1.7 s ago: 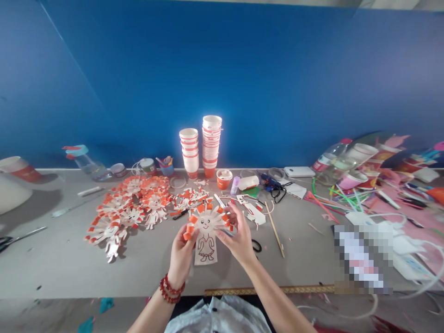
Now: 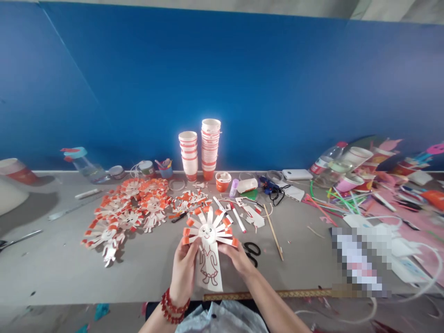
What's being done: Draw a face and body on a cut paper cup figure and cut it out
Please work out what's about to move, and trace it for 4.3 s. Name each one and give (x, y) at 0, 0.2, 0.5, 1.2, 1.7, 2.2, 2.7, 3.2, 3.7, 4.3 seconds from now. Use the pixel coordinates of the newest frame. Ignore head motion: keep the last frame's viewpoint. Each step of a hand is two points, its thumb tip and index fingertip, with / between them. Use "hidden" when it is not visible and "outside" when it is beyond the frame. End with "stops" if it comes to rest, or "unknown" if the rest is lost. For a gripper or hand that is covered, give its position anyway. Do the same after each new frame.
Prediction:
left hand: (200, 238)/(200, 234) (200, 238)/(197, 231) (205, 236)/(192, 221) (192, 226)/(187, 212) (205, 244)/(205, 238) (198, 242)/(182, 225) (200, 231)/(200, 238) (199, 232)/(201, 239) (198, 233)/(199, 239) (201, 235)/(198, 237)

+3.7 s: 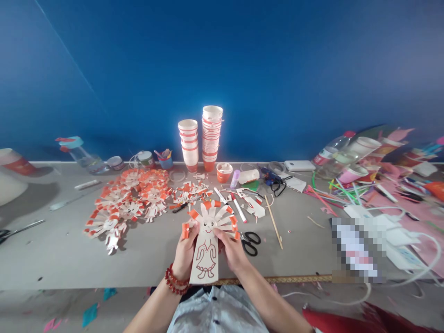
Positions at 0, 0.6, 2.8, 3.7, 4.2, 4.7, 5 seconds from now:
left hand: (199, 224)/(200, 229) (202, 225)/(199, 227) (210, 227)/(207, 228) (215, 225)/(208, 229) (213, 228)/(211, 228) (214, 226)/(209, 229) (212, 225)/(207, 229)

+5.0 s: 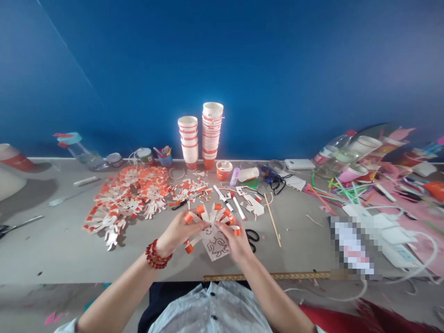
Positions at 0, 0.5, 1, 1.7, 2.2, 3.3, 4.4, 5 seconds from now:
orange and white paper cup figure: (212, 234) (212, 233) (214, 236) (216, 226) (209, 228) (205, 227) (211, 228) (208, 234)
left hand: (211, 222)/(206, 226) (210, 221)/(204, 225) (208, 220)/(203, 225) (181, 202)/(199, 205) (204, 230)/(203, 224) (201, 224)/(203, 221) (195, 225)/(193, 210) (190, 205)/(194, 202)

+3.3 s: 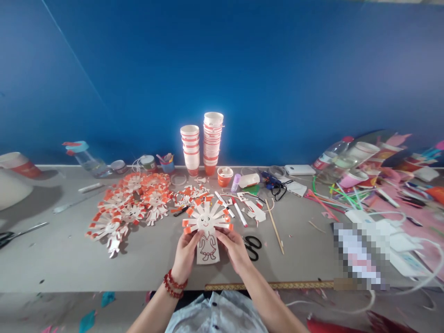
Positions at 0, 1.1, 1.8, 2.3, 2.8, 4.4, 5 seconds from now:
left hand: (203, 230)/(204, 227) (196, 231)/(195, 216) (192, 211)/(196, 208) (196, 213)/(199, 205) (193, 212)/(200, 205) (195, 214)/(204, 211) (196, 214)/(198, 211)
right hand: (215, 231)/(211, 227) (216, 231)/(211, 233) (213, 239)/(209, 236) (213, 239)/(209, 237) (213, 238)/(209, 237) (213, 237)/(209, 235) (213, 238)/(210, 232)

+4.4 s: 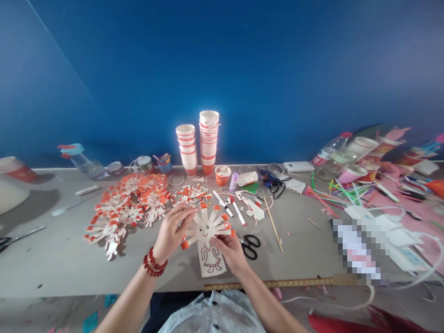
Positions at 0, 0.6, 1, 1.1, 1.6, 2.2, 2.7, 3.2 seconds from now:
left hand: (192, 214)/(201, 211) (194, 215)/(195, 212) (194, 214)/(196, 208) (194, 214)/(198, 208) (195, 215)/(204, 208) (195, 214)/(203, 209) (195, 216)/(200, 213) (196, 209)/(200, 199)

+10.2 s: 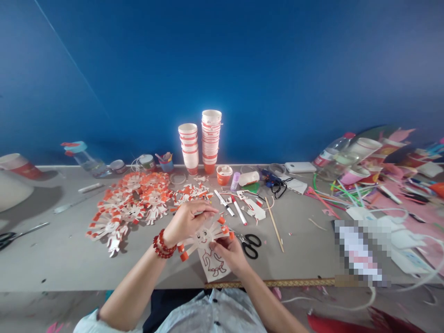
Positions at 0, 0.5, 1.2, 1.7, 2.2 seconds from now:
left hand: (213, 212)/(219, 213) (212, 213)/(217, 213) (211, 214)/(219, 213) (210, 214)/(216, 215) (182, 199)/(187, 184)

